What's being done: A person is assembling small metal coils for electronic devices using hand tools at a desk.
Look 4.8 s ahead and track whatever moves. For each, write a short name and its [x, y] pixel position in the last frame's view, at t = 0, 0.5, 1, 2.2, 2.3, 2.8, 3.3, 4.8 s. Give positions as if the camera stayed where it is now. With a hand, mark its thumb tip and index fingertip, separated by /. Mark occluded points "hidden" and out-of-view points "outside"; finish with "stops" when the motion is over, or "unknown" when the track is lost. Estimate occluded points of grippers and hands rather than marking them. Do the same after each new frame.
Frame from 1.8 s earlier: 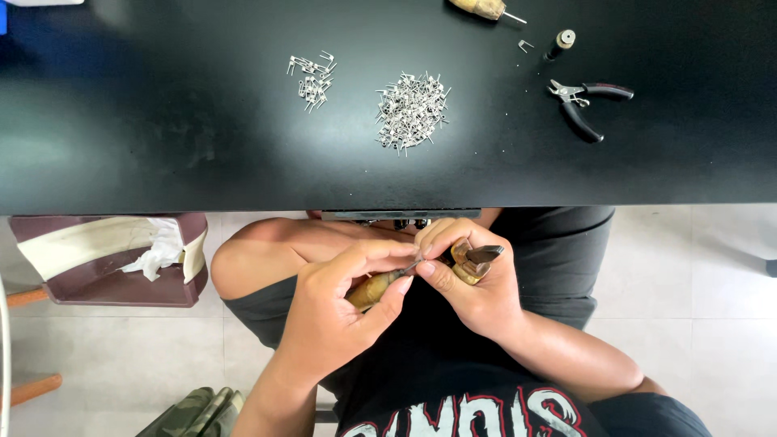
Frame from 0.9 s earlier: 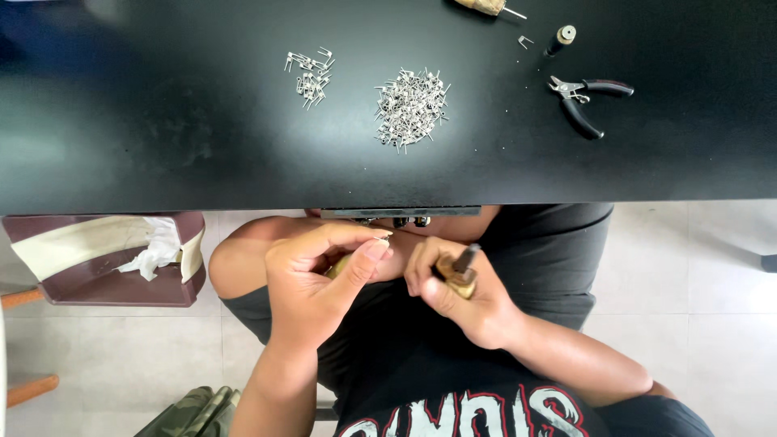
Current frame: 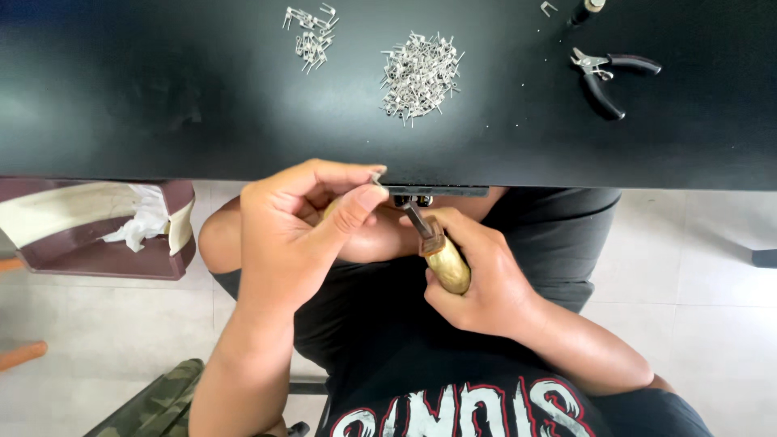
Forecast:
flat-nose pliers with yellowish wrapped handles: [439, 252] [430, 246] [438, 259] [427, 270] [430, 263] [463, 281] [470, 309] [491, 276]
wooden-handled coil winding rod: [333, 209] [333, 226] [329, 239] [316, 259] [326, 253] hidden hidden [322, 244]
small two-legged metal coil: [376, 180] [379, 193] [386, 205] [371, 230] [374, 218] [380, 274] [388, 346] hidden
left hand: [380, 195]/[379, 176] [373, 215]/[379, 187] [372, 225]/[383, 201] [358, 245]/[371, 226] [366, 233]/[370, 211] [329, 261]/[349, 267] [389, 345]/[380, 335] [383, 237]/[382, 245]
right hand: [437, 273]/[407, 222] [436, 265]/[398, 215] [440, 278]/[401, 224] [431, 292]/[390, 261] [437, 292]/[396, 257] [445, 272]/[434, 225] [504, 339]/[442, 258] [475, 267]/[460, 230]

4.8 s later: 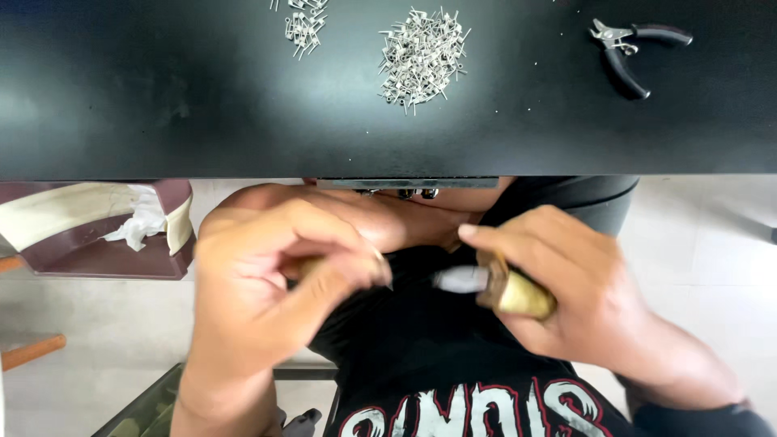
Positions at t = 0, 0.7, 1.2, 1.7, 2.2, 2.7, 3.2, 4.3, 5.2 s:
flat-nose pliers with yellowish wrapped handles: [501, 288] [447, 263] [442, 266] [450, 247] [448, 251] [446, 252] [455, 246] [459, 252] [452, 260]
wooden-handled coil winding rod: [308, 267] [315, 248] [324, 247] [328, 226] [316, 226] [323, 230] [338, 227] [340, 226] [331, 236]
small two-legged metal coil: hidden [386, 214] [395, 216] [388, 187] [388, 196] [395, 202] [397, 190] [405, 188] [402, 202]
left hand: [377, 258]/[377, 265] [375, 215]/[369, 219] [384, 215]/[378, 214] [389, 212]/[381, 189] [378, 193]/[375, 198] [384, 205]/[382, 199] [394, 209]/[386, 193] [394, 207]/[398, 182] [390, 219]/[399, 212]
right hand: [483, 277]/[466, 237] [424, 285]/[417, 234] [420, 286]/[418, 252] [442, 267]/[413, 212] [435, 270]/[411, 218] [430, 270]/[410, 219] [438, 268]/[416, 209] [449, 271]/[417, 214] [445, 281]/[412, 225]

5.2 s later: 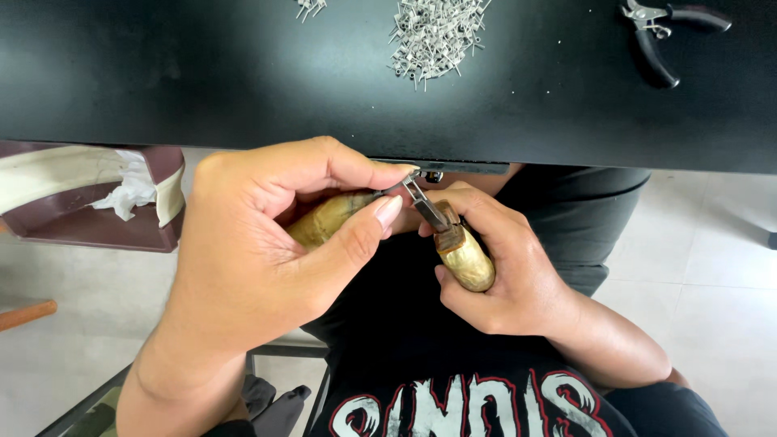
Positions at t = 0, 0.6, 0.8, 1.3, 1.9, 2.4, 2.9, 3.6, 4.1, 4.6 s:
flat-nose pliers with yellowish wrapped handles: [458, 248] [456, 263] [456, 265] [459, 275] [488, 325] [487, 299] [475, 308] [474, 297] [478, 301] [546, 281]
wooden-handled coil winding rod: [329, 217] [315, 223] [317, 224] [323, 234] [333, 258] [342, 282] [357, 279] [339, 270] [345, 254] [367, 234]
small two-legged metal coil: [410, 182] [408, 191] [404, 195] [409, 206] [428, 285] [439, 247] [450, 250] [441, 239] [435, 243] [440, 229]
left hand: [396, 201]/[406, 193] [396, 191]/[391, 195] [389, 188]/[392, 202] [395, 197]/[388, 213] [405, 289]/[407, 271] [429, 249]/[408, 265] [443, 244]/[423, 289] [419, 237]/[400, 259] [425, 220]/[411, 257] [436, 218]/[419, 245]
right hand: [449, 268]/[417, 208] [442, 286]/[402, 231] [443, 292]/[399, 237] [449, 304]/[401, 252] [469, 344]/[439, 313] [465, 297]/[447, 246] [450, 320]/[434, 297] [454, 301]/[440, 247] [468, 312]/[449, 268] [583, 226]/[577, 218]

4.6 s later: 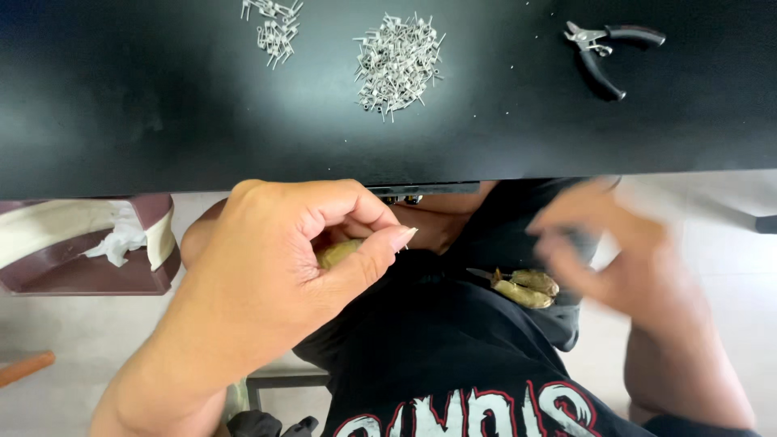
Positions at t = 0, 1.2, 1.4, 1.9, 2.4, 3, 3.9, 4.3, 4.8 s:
wooden-handled coil winding rod: [339, 252] hidden hidden hidden hidden hidden hidden hidden [182, 119]
black-handled wire cutters: [603, 46] [443, 277] [438, 279] [433, 279] [431, 279] [425, 256] [585, 57] [576, 71] [576, 71]
small two-legged metal coil: [403, 244] [405, 254] [404, 256] [399, 257] [403, 258] [402, 231] [352, 142] [285, 71] [285, 71]
left hand: [398, 235]/[386, 260] [392, 262]/[398, 247] [390, 262]/[396, 248] [388, 263]/[394, 247] [392, 261]/[394, 246] [390, 233]/[394, 228] [323, 120]/[329, 123] [288, 129]/[281, 97] [190, 83]/[231, 89]
right hand: [547, 236]/[540, 229] [451, 311]/[387, 195] [445, 308]/[385, 192] [436, 313]/[383, 195] [428, 302]/[377, 203] [427, 273]/[393, 195] [558, 64]/[575, 40] [351, 142]/[340, 134] [289, 95]/[284, 93]

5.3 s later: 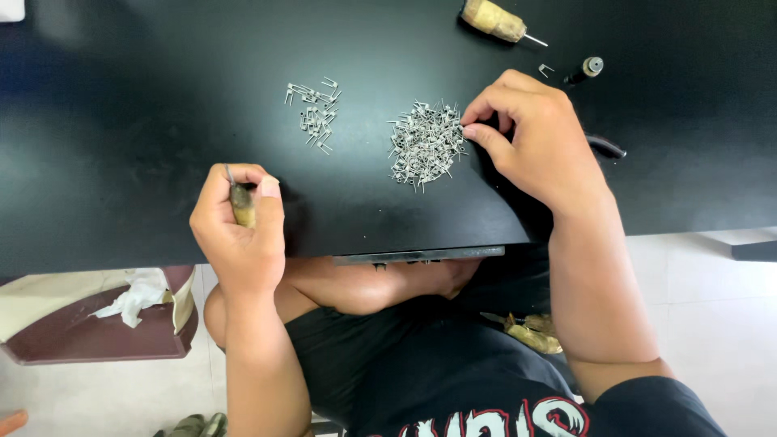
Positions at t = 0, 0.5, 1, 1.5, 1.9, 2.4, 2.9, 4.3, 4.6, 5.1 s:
flat-nose pliers with yellowish wrapped handles: [526, 331] [526, 331] [526, 331] [526, 331] [526, 331] [526, 331] [514, 332] [489, 339] [486, 346] [494, 351]
wooden-handled coil winding rod: [243, 205] [248, 204] [285, 248] [394, 330] [425, 347] [439, 353] [403, 313] [393, 337] [392, 332] hidden
small two-legged metal coil: hidden [468, 126] [481, 124] [469, 279] [467, 300] [482, 320] [449, 283] [442, 297] [441, 297] [446, 306]
left hand: [265, 183]/[267, 190] [274, 178]/[274, 196] [272, 205]/[291, 232] [431, 307]/[451, 282] [463, 330]/[471, 290] [479, 340]/[482, 300] [445, 296]/[449, 281] [440, 318]/[440, 299] [435, 320]/[440, 284] [425, 307]/[439, 294]
right hand: [469, 129]/[467, 130] [480, 134]/[481, 138] [493, 127]/[490, 130] [481, 283]/[479, 284] [473, 310]/[481, 293] [480, 321]/[489, 313] [516, 328]/[511, 309] [492, 351]/[453, 295] [489, 358]/[456, 318] [491, 381]/[447, 345]

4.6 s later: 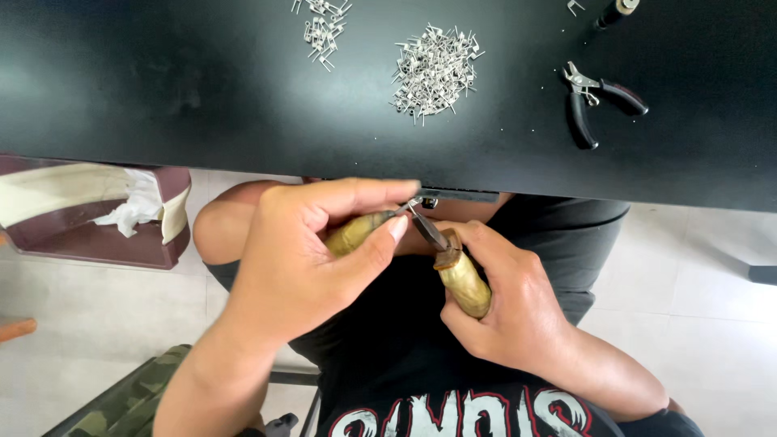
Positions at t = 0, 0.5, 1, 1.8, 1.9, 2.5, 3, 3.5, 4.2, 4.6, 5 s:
flat-nose pliers with yellowish wrapped handles: [456, 271] [463, 277] [456, 271] [485, 257] [487, 267] [488, 312] [488, 335] [491, 359] [446, 242] stops
wooden-handled coil winding rod: [357, 232] hidden hidden [350, 252] [349, 254] [364, 300] [380, 345] [376, 357] [347, 212] [336, 220] [336, 224]
small two-legged metal coil: [413, 204] [415, 207] [404, 215] [399, 232] [391, 238] [399, 348] [413, 386] [407, 287] [400, 180] [396, 188] [404, 194]
left hand: [402, 224]/[414, 192] [392, 205]/[408, 192] [375, 224]/[397, 204] [403, 243]/[392, 221] [390, 252]/[382, 234] [389, 350]/[386, 342] [413, 387]/[415, 360] [402, 397]/[407, 399] [391, 195]/[390, 186] [386, 203]/[393, 186] [395, 210]/[402, 190]
right hand: [460, 290]/[432, 244] [459, 313]/[419, 272] [461, 305]/[414, 272] [457, 278]/[445, 230] [460, 271]/[447, 224] [514, 337]/[461, 261] [480, 326]/[453, 292] [484, 352]/[453, 331] [437, 265]/[419, 216] [438, 266]/[405, 218] [435, 274]/[405, 222]

